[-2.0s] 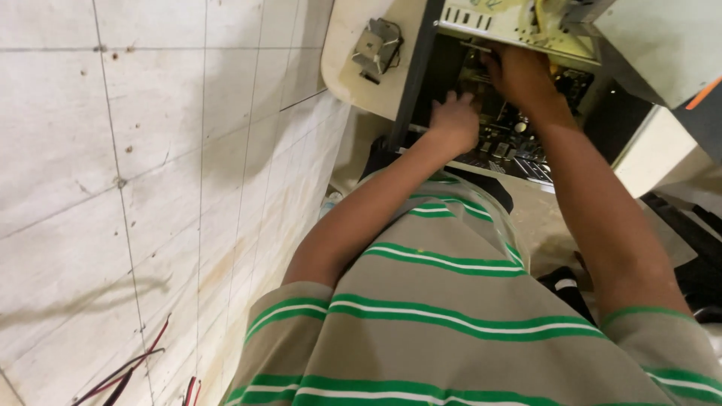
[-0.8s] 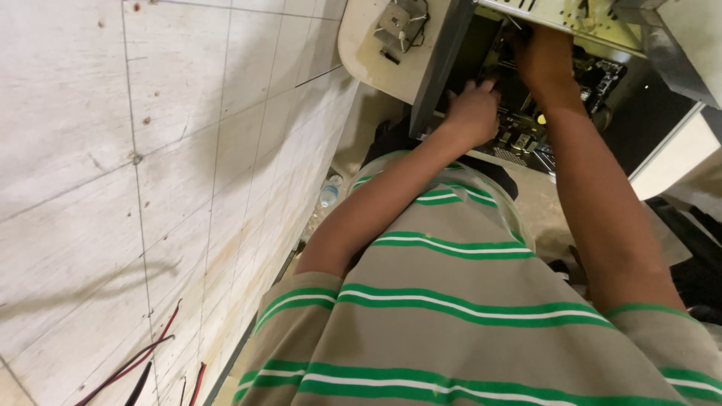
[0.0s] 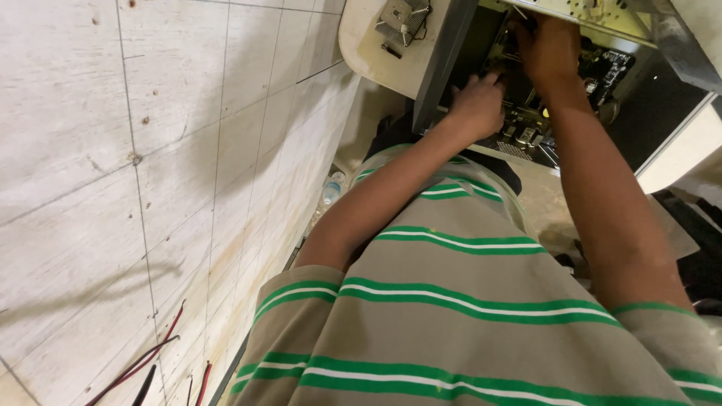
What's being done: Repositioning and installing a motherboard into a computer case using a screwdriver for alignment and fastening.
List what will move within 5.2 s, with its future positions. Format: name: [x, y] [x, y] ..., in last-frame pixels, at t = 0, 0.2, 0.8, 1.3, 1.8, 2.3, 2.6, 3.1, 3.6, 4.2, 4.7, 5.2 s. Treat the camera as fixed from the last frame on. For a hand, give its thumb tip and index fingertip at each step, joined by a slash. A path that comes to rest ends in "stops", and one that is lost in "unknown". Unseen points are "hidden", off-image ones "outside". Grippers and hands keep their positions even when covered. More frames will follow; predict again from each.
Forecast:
yellow and black screwdriver: [546, 37] [548, 34] [546, 38] [548, 42] [552, 26] [550, 17] [549, 18] [547, 21] [546, 17] [548, 13] [552, 19] [550, 21]
left hand: [494, 112]/[496, 93] [495, 110]/[496, 94] [497, 113]/[496, 93] [494, 105]/[494, 93] [507, 41]/[507, 2] [502, 44]/[511, 3] [500, 42]/[512, 4] [500, 39]/[510, 7] [501, 33]/[507, 14] [501, 34]/[504, 11] [502, 36]/[507, 16] [495, 12]/[508, 6]
right hand: [518, 24]/[523, 4] [521, 17]/[530, 2] [513, 23]/[529, 10] [514, 20]/[528, 13] [523, 16]/[538, 3] [523, 9]/outside [518, 8]/[529, 2] [519, 9]/outside [520, 11]/outside [522, 7]/outside [520, 7]/outside [519, 10]/[541, 6]

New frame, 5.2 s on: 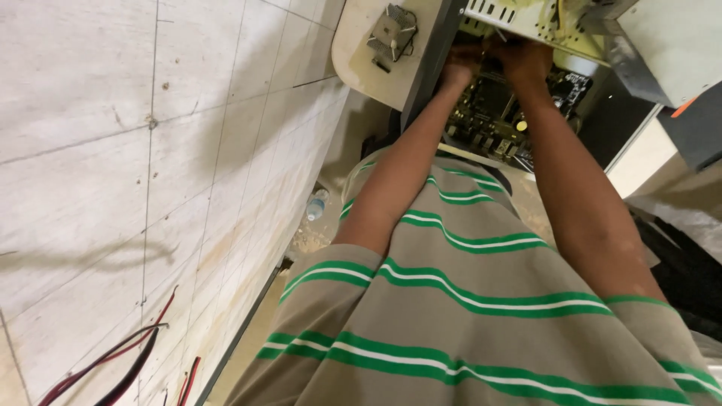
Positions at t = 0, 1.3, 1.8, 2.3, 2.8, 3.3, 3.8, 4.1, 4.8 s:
yellow and black screwdriver: [517, 53] [535, 64] [531, 58] [517, 54] [508, 44] [515, 52] [518, 56] [526, 65] [533, 59]
left hand: [469, 44]/[480, 38] [481, 41]/[478, 48] [481, 41]/[481, 42] [483, 33]/[470, 34] [479, 36]/[474, 51] [472, 22]/[477, 30] [481, 32]/[473, 50] [480, 39]/[479, 53] [484, 36]/[479, 48]
right hand: [489, 42]/[509, 40] [514, 61]/[507, 52] [511, 54]/[514, 51] [507, 68]/[513, 72] [496, 50]/[511, 44] [500, 57]/[502, 68] [505, 46]/[506, 45] [517, 52]/[519, 45] [516, 45]/[522, 51]

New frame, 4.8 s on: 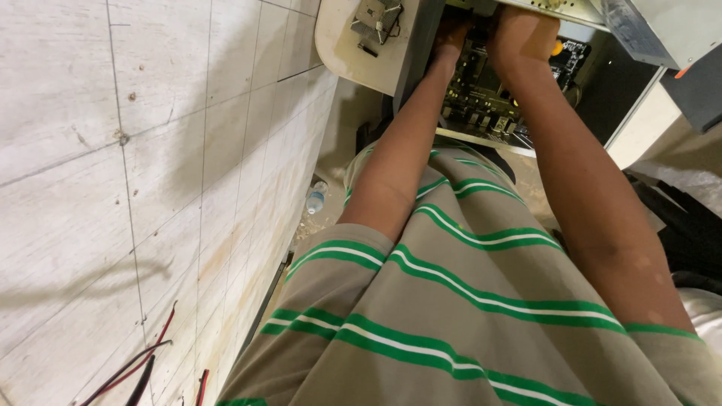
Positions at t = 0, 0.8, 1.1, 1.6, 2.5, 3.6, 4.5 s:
yellow and black screwdriver: [521, 38] [524, 29] [513, 27] [498, 40] [498, 47] [489, 43] [484, 44]
left hand: [470, 19]/[465, 31] [464, 16]/[463, 33] [445, 17]/[460, 25] [477, 34]/[477, 16] [480, 43]/[477, 37] [476, 54]/[462, 31] [484, 51]/[462, 37]
right hand: [502, 26]/[509, 32] [499, 38]/[504, 46] [486, 40]/[490, 50] [490, 27]/[495, 47] [526, 69]/[528, 50] [503, 59]/[520, 39] [503, 48]/[522, 59]

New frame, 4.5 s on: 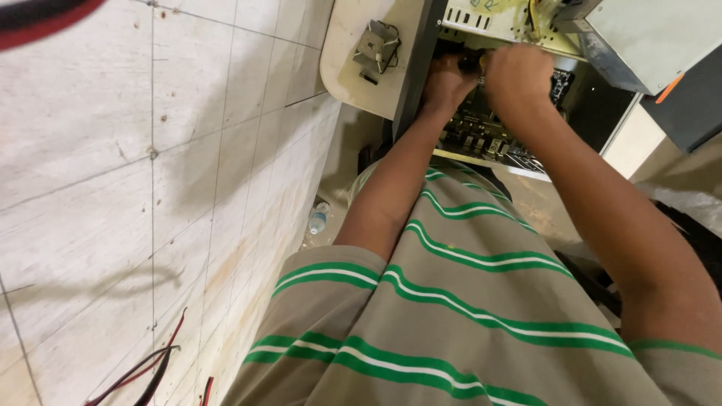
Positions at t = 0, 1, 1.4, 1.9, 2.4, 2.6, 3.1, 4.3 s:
right hand: [498, 70]/[516, 80] [508, 76]/[521, 80] [488, 63]/[511, 82] [511, 69]/[523, 77] [490, 66]/[501, 74] [493, 70]/[509, 74] [493, 55]/[508, 72] [487, 72]/[495, 71]

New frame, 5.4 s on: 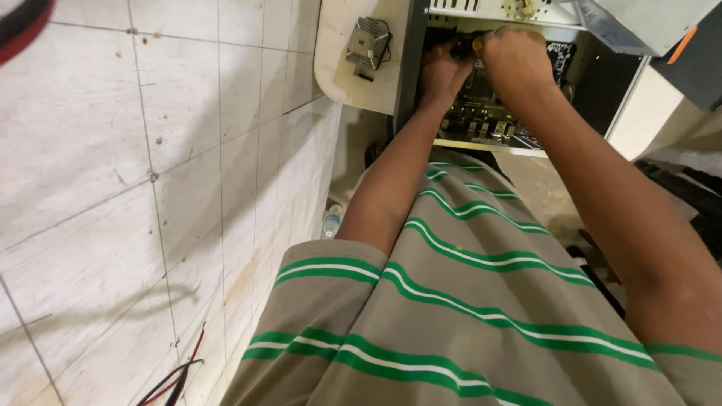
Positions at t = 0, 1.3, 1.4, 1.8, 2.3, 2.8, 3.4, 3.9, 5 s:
yellow and black screwdriver: [476, 45] [476, 44] [475, 44] [480, 44] [615, 128] [627, 186] [616, 124] [670, 133] [644, 189]
left hand: [476, 55]/[458, 46] [478, 53]/[458, 40] [477, 53]/[458, 41] [478, 56]/[455, 48] [505, 71]/[511, 61] [520, 120]/[519, 120] [532, 121]/[535, 118] [656, 112]/[671, 107] [522, 129]/[521, 125]
right hand: [497, 55]/[500, 53] [493, 54]/[491, 51] [493, 59]/[495, 56] [491, 37]/[506, 46] [626, 145]/[627, 131] [619, 185]/[616, 189] [609, 118]/[620, 120] [652, 122]/[641, 126] [638, 176]/[627, 173]

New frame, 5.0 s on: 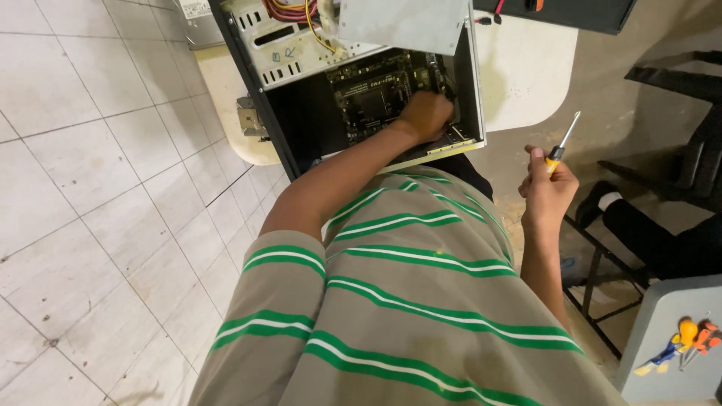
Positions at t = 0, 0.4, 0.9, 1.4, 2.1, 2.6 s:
left hand: [441, 126]/[439, 121] [439, 125]/[437, 117] [455, 119]/[454, 114] [458, 114]/[455, 115] [443, 122]/[447, 116] [441, 124]/[442, 120]

